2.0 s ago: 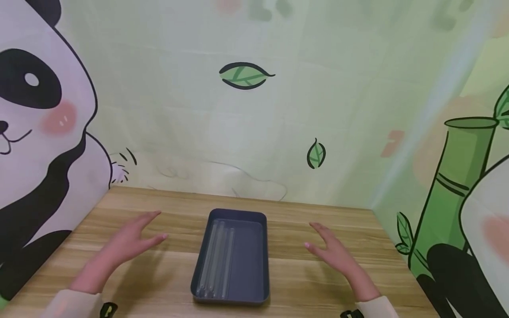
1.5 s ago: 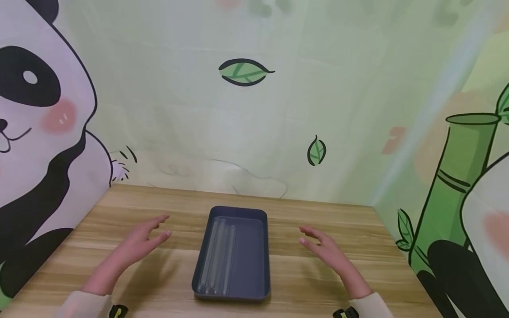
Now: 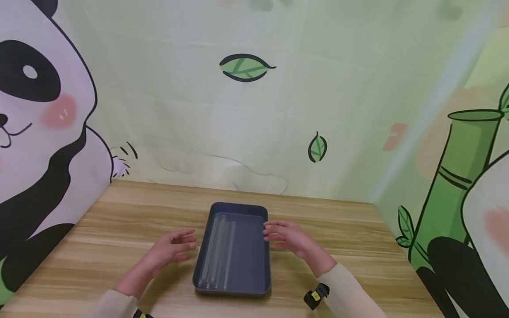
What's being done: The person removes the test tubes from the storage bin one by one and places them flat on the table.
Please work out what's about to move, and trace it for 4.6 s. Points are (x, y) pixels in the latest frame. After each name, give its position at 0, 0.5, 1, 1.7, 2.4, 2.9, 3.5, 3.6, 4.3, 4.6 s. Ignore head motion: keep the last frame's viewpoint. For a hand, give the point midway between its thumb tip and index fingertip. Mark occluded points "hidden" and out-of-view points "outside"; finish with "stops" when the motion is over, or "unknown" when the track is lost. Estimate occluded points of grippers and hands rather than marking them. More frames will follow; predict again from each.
left hand: (196, 232) (199, 233) (199, 236) (199, 238) (201, 239) stops
right hand: (262, 221) (251, 221) (247, 218) (239, 219) (236, 226) (231, 229) stops

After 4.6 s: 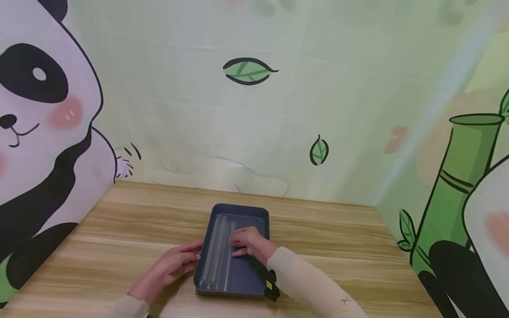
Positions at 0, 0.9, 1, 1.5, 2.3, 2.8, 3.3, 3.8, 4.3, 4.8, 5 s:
clear glass test tube: (230, 255) (235, 254) (236, 253) (236, 254) (240, 251) (244, 248) (247, 242) (254, 236) (259, 232) (269, 227) (276, 225)
right hand: (230, 231) (236, 228) (236, 229) (236, 230) (239, 227) (243, 221) (245, 215) (251, 210) (257, 208) (268, 202) (273, 200)

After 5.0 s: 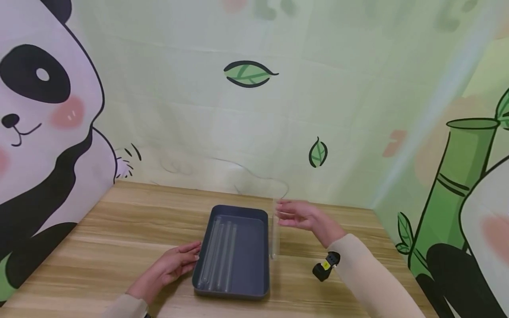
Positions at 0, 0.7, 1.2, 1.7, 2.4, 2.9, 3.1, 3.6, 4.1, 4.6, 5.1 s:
clear glass test tube: (275, 226) (292, 233) (295, 238) (289, 243) (282, 253) (282, 255) stops
right hand: (273, 201) (286, 207) (288, 214) (282, 220) (276, 227) (275, 230) stops

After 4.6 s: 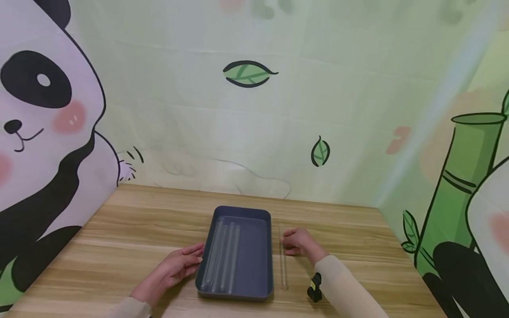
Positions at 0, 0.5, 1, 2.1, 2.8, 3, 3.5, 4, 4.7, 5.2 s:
right hand: (277, 232) (280, 232) (287, 231) (281, 227) (266, 224) (262, 224) (254, 226) (246, 229) (241, 231) (240, 231)

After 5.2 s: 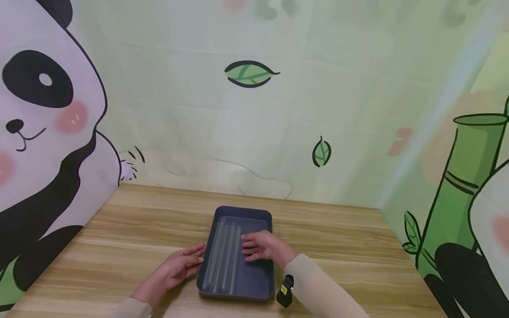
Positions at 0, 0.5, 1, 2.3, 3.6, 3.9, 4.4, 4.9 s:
clear glass test tube: (235, 259) (235, 259) (234, 258) (235, 258) (255, 245) (258, 241) (267, 236) (277, 233)
right hand: (241, 231) (238, 235) (236, 237) (235, 236) (252, 224) (254, 218) (262, 214) (271, 210)

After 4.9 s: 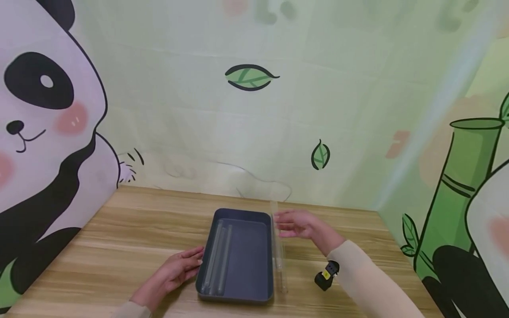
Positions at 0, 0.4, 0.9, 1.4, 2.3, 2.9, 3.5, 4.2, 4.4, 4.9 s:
clear glass test tube: (277, 235) (282, 236) (295, 241) (300, 249) (294, 258) (292, 260) stops
right hand: (271, 212) (276, 213) (286, 218) (292, 226) (286, 237) stops

